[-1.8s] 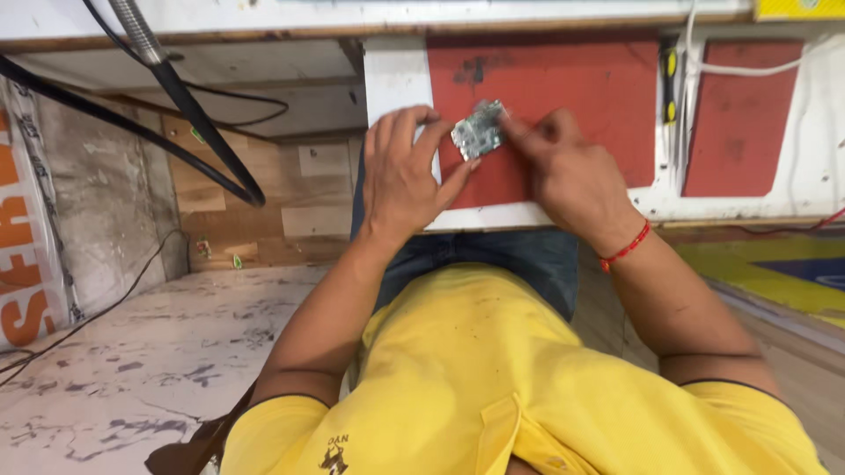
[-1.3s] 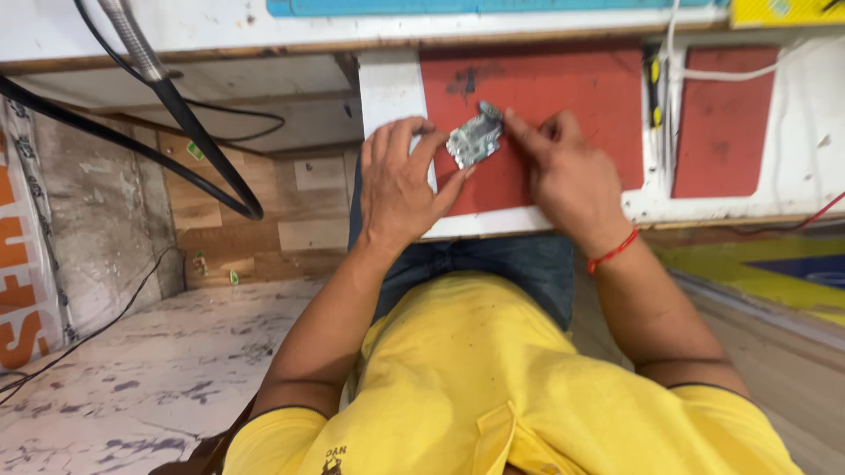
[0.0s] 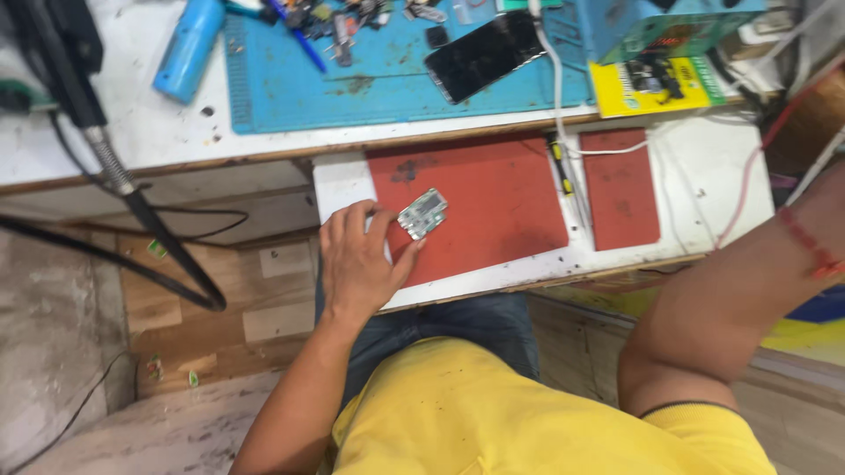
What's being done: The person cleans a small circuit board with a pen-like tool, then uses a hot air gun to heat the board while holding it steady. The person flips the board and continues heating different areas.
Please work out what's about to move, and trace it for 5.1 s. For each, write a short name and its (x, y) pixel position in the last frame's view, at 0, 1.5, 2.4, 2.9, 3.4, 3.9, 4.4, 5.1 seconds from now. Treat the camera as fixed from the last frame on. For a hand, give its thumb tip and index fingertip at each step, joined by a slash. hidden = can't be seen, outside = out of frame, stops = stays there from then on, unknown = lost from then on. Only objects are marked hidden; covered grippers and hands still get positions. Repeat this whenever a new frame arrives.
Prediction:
purple toothbrush: hidden (436, 212) (432, 194) (430, 211) (426, 217) (406, 234) (402, 226) (403, 213)
right hand: (822, 135)/outside (478, 238)/(441, 204) (475, 235)/(439, 202) (479, 253)/(439, 216) (480, 248)/(441, 216) (480, 253)/(436, 223) (469, 238)/(429, 210) (464, 231)/(428, 205)

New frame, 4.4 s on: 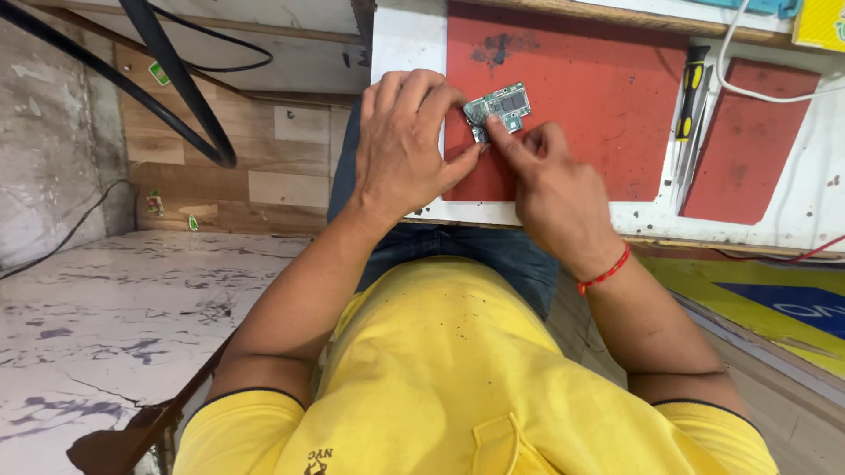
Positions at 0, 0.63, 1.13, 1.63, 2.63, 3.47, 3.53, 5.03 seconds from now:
purple toothbrush: (483, 119) (490, 99) (638, 88) (619, 44) stops
black hot air gun with hose: hidden hidden hidden hidden (367, 190) (371, 125) (391, 140) (406, 156)
left hand: (475, 150)/(458, 101) (474, 149)/(457, 87) outside unknown
right hand: (539, 156)/(503, 107) (536, 145)/(504, 100) (644, 135)/(666, 102) (583, 146)/(619, 106) (642, 91)/(517, 46) (526, 112)/(491, 67) (524, 111)/(492, 68) (527, 104)/(512, 69)

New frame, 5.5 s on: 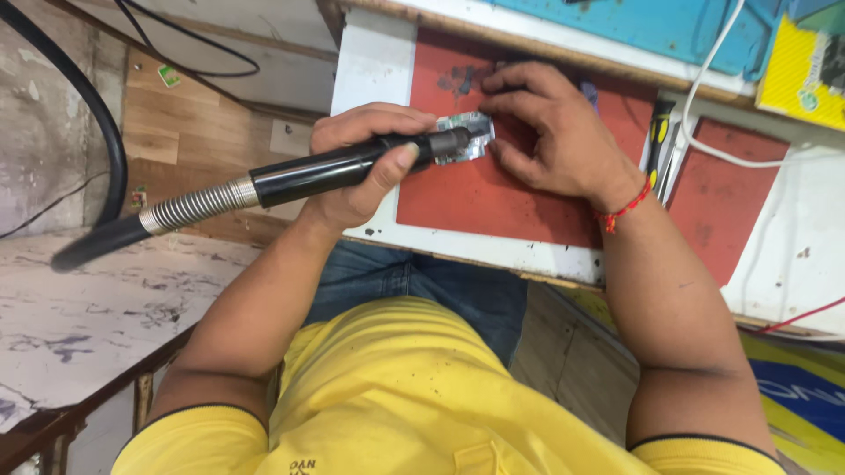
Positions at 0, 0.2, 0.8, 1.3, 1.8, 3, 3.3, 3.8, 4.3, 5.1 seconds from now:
black hot air gun with hose: (343, 166) (351, 169) (328, 147) (341, 149) (343, 161) (348, 165) (358, 181) (355, 175) (353, 163) (338, 147)
left hand: (407, 150)/(417, 128) (411, 152)/(421, 132) (395, 133)/(404, 115) (407, 134)/(414, 110) (406, 140)/(413, 117) (410, 148)/(415, 123) (424, 162)/(427, 133) (418, 164)/(423, 135) (414, 153)/(418, 131) (412, 154)/(412, 118)

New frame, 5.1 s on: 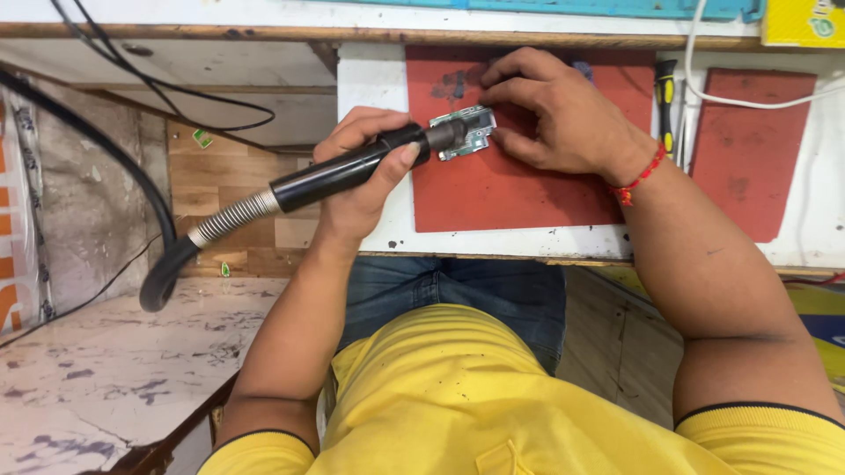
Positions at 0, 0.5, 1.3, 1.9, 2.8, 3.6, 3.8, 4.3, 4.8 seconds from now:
black hot air gun with hose: (351, 169) (349, 171) (348, 178) (373, 186) (343, 170) (361, 183) (365, 177) (343, 169) (349, 175)
left hand: (420, 162)/(415, 129) (412, 155)/(402, 128) (411, 150)/(400, 129) (429, 159)/(418, 131) (399, 150)/(398, 130) (417, 161)/(411, 141) (420, 152)/(416, 137) (410, 146)/(410, 131) (411, 152)/(402, 133)
right hand: (499, 137)/(485, 100) (505, 139)/(484, 98) (510, 135)/(494, 100) (510, 136)/(494, 100) (501, 143)/(484, 105) (500, 134)/(488, 100) (506, 130)/(493, 97) (511, 130)/(503, 98) (503, 135)/(494, 104)

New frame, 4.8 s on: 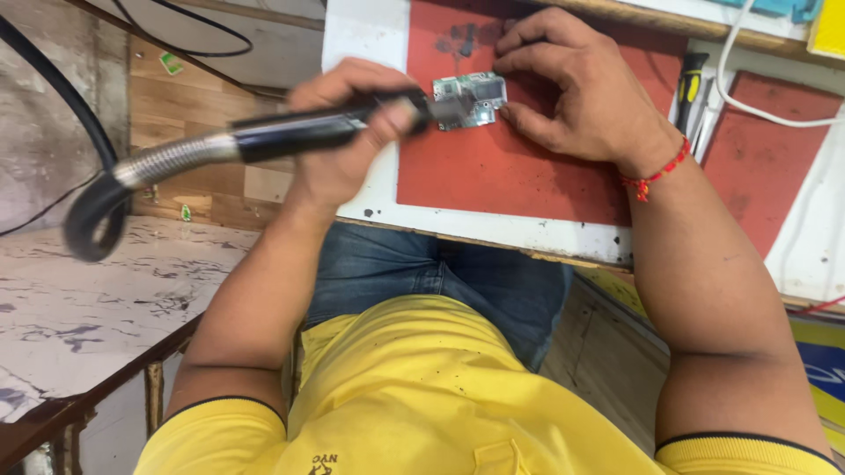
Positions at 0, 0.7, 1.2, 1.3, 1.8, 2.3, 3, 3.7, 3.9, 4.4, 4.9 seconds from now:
small green circuit board: (469, 100) (481, 98) (485, 93) (483, 97) (481, 99) (483, 100) (489, 101) (488, 101) (487, 100) stops
black hot air gun with hose: (333, 125) (329, 117) (343, 132) (321, 110) (320, 113) (326, 118) (327, 118) (343, 126) (336, 119) (339, 133) (352, 142)
left hand: (407, 110)/(400, 87) (394, 95)/(392, 75) (405, 111)/(399, 82) (397, 100)/(391, 70) (395, 99)/(387, 68) (392, 101)/(389, 73) (403, 89)/(392, 61) (422, 115)/(408, 80) (420, 107)/(404, 73) (419, 122)/(406, 84) (423, 133)/(411, 92)
right hand: (509, 110)/(505, 72) (516, 113)/(513, 70) (522, 110)/(516, 70) (519, 109)/(513, 69) (516, 111)/(503, 71) (517, 112)/(502, 69) (527, 114)/(507, 72) (527, 111)/(513, 73) stops

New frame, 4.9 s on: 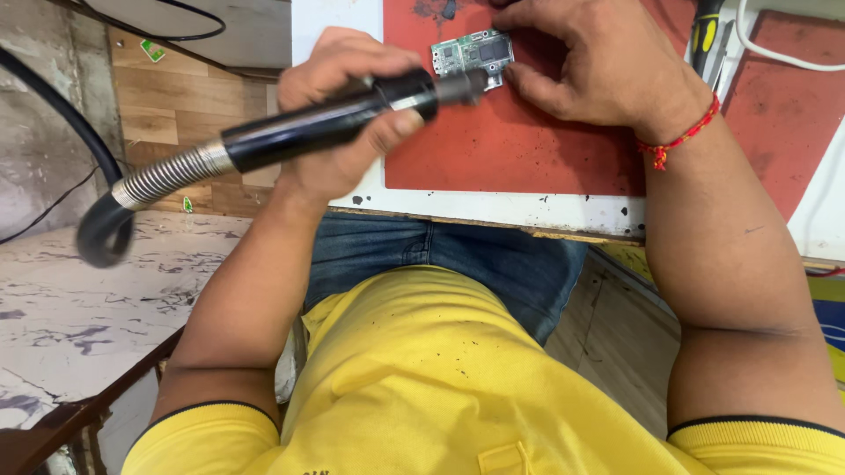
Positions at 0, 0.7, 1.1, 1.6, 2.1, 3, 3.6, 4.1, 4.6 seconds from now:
small green circuit board: (473, 58) (475, 57) (476, 57) (475, 50) (475, 57) (479, 58) (478, 54) (459, 49) (450, 57)
black hot air gun with hose: (333, 120) (323, 115) (329, 102) (330, 113) (340, 125) (309, 144) (291, 116) (305, 131) (309, 136)
left hand: (408, 104)/(393, 60) (395, 91)/(384, 53) (403, 83)/(388, 46) (403, 92)/(393, 54) (414, 112)/(399, 67) (385, 124)/(370, 84) (374, 96)/(357, 56) (386, 113)/(367, 68) (384, 117)/(366, 71)
right hand: (520, 67)/(508, 23) (519, 67)/(508, 25) (522, 64)/(503, 15) (519, 61)/(502, 14) (522, 69)/(503, 19) (500, 94)/(489, 28) (511, 78)/(493, 17) (507, 60)/(493, 15) (496, 81)/(485, 30)

